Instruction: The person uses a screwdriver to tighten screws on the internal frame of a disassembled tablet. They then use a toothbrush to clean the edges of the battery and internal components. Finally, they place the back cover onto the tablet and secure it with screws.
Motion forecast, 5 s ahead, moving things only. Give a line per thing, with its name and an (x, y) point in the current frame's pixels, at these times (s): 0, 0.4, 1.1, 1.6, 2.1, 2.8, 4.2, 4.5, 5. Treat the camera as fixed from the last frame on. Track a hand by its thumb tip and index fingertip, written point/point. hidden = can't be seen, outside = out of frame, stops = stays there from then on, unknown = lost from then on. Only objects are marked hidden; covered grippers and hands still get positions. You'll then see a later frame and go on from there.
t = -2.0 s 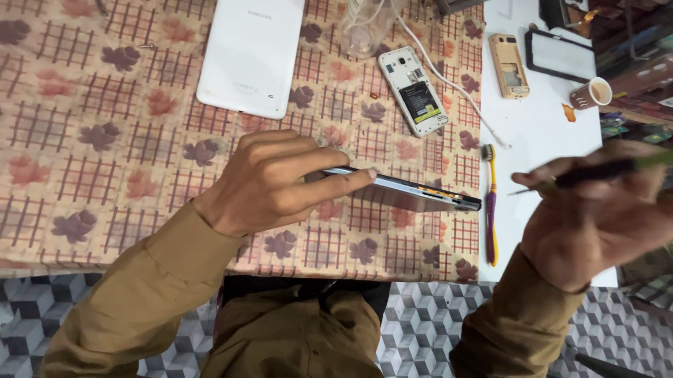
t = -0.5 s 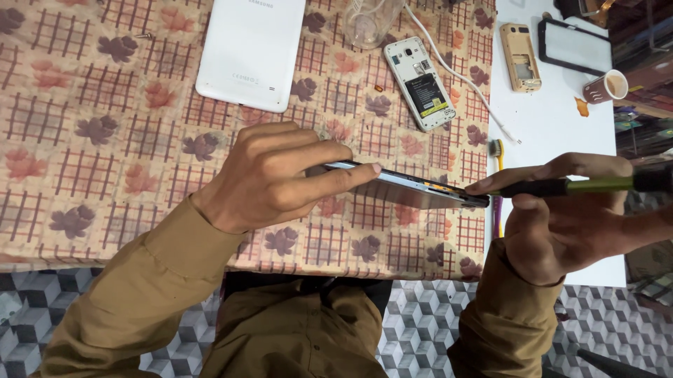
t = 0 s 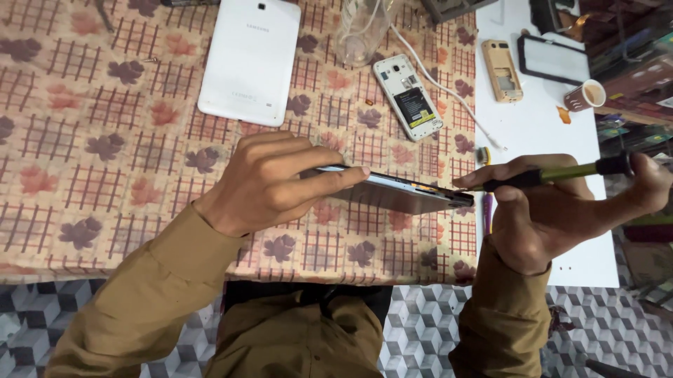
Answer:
dark gray Samsung tablet: (387, 187) (384, 188) (379, 187) (343, 178) (342, 180) (388, 186) (366, 197) (369, 199) (365, 203)
green and black screwdriver: (547, 175) (553, 181) (539, 174) (545, 187) (555, 202) (479, 197) (477, 214) (483, 233) (458, 236)
left hand: (333, 162)/(360, 177) (336, 162)/(359, 177) (342, 175)/(357, 172) (432, 187)/(439, 182) (430, 189)/(427, 193) (393, 185)/(383, 159) (311, 194)/(309, 183) (311, 191)/(318, 189) (314, 202)/(313, 194)
right hand: (507, 184)/(622, 170) (518, 182)/(646, 176) (501, 180)/(608, 181) (498, 182)/(605, 178) (518, 205)/(535, 180) (455, 184)/(459, 187) (447, 214)/(447, 203) (446, 211)/(444, 201) (417, 215)/(435, 201)

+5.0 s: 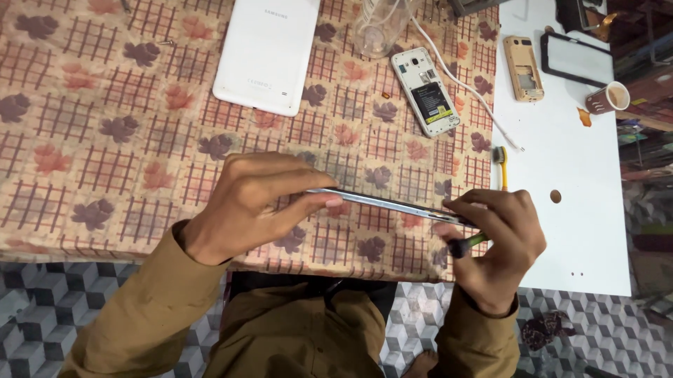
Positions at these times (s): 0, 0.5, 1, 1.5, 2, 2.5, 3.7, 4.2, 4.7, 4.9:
dark gray Samsung tablet: (381, 204) (374, 218) (374, 218) (387, 194) (414, 169) (440, 144) (379, 213) (364, 205) (398, 244) (385, 221)
green and black screwdriver: (473, 242) (444, 264) (452, 263) (474, 247) (442, 219) (441, 199) (465, 325) (418, 311) (501, 315) (455, 254)
left hand: (331, 200)/(330, 193) (351, 224)/(343, 209) (336, 220)/(337, 205) (343, 191)/(345, 180) (484, 157)/(450, 165) (431, 117)/(424, 97) (357, 258)/(379, 245) (341, 252)/(367, 246) (363, 256)/(378, 238) (344, 222)/(347, 216)
right hand: (432, 219)/(451, 206) (401, 234)/(425, 216) (401, 240)/(426, 218) (425, 213)/(447, 198) (437, 211)/(433, 182) (421, 193)/(431, 177) (440, 288)/(436, 267) (406, 260)/(404, 258) (471, 269)/(473, 244) (424, 227)/(437, 220)

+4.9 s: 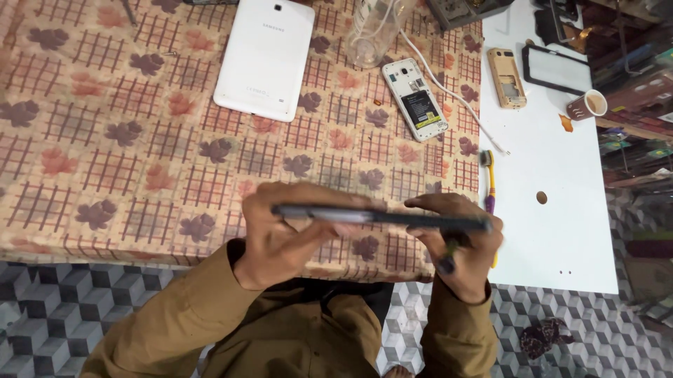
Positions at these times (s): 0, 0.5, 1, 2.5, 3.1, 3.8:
dark gray Samsung tablet: (381, 218) (357, 159) (372, 204) (370, 179) (369, 164) (369, 162)
green and black screwdriver: (450, 250) (490, 211) (480, 158) (493, 218) (512, 267) (435, 297)
left hand: (341, 220)/(344, 213) (298, 166)/(300, 148) (322, 200)/(320, 202) (357, 252)/(357, 227) (392, 199)/(412, 193) (392, 200)/(413, 192)
right hand: (419, 224)/(431, 218) (463, 179)/(450, 208) (447, 142)/(437, 161) (449, 200)/(440, 181) (535, 254)/(486, 230) (420, 264)/(426, 263)

